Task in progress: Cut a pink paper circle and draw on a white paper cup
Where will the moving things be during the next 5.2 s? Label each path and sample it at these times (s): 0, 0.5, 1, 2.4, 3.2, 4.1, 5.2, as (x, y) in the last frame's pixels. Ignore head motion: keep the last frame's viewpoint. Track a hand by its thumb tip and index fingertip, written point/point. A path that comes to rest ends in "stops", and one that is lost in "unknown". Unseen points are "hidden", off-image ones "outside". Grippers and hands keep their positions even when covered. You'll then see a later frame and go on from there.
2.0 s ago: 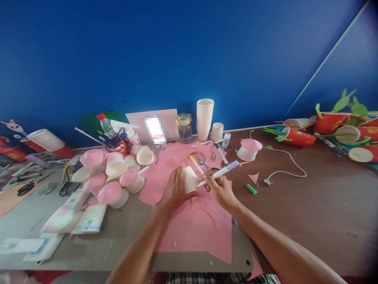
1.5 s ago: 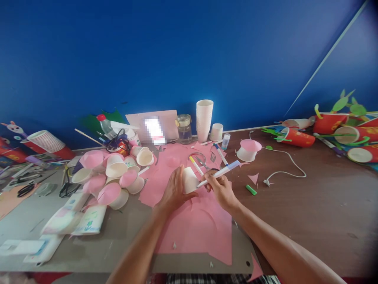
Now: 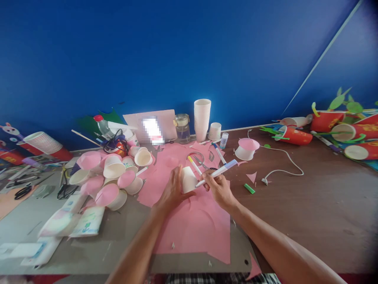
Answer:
white marker with light blue end: (217, 173) (222, 183) (209, 201) (213, 174) (216, 171) stops
right hand: (202, 172)/(202, 182) (204, 173)/(201, 169) (200, 186)/(192, 179) (196, 181)/(197, 186) (200, 176)/(201, 183) (197, 179)/(202, 187) (200, 176)/(205, 184)

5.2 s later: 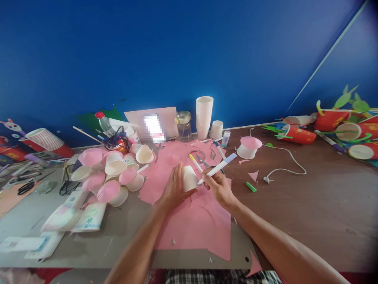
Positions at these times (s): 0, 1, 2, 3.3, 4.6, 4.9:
white marker with light blue end: (217, 169) (212, 193) (222, 180) (220, 178) stops
right hand: (202, 174)/(206, 182) (201, 184)/(195, 174) (208, 174)/(196, 175) (201, 176)/(202, 181) stops

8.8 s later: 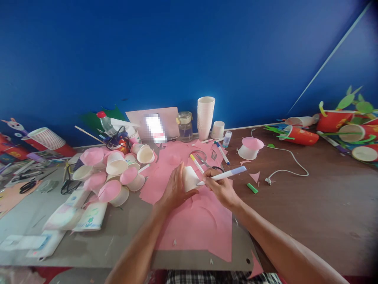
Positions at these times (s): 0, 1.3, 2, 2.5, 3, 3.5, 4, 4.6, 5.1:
white marker with light blue end: (223, 176) (223, 175) (223, 174) (229, 172) (220, 180) (214, 188) (209, 191) (206, 196) (212, 196)
left hand: (199, 192)/(181, 163) (198, 191)/(182, 163) (198, 191)/(182, 163) (198, 190)/(182, 163) (196, 186)/(179, 160) stops
right hand: (204, 179)/(207, 184) (204, 176)/(206, 180) (204, 175)/(206, 180) (209, 169)/(210, 174) (205, 173)/(204, 165) (205, 184)/(198, 169) (202, 183)/(195, 169) (200, 184)/(192, 173) (202, 186)/(193, 172)

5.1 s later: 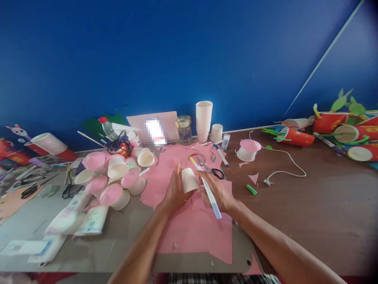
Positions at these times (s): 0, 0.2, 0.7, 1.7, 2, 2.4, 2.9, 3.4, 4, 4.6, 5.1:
white marker with light blue end: (211, 197) (221, 188) (219, 182) stops
right hand: (202, 187)/(193, 174) (205, 179)/(200, 168) (202, 180)/(198, 184) (199, 183)/(198, 189) stops

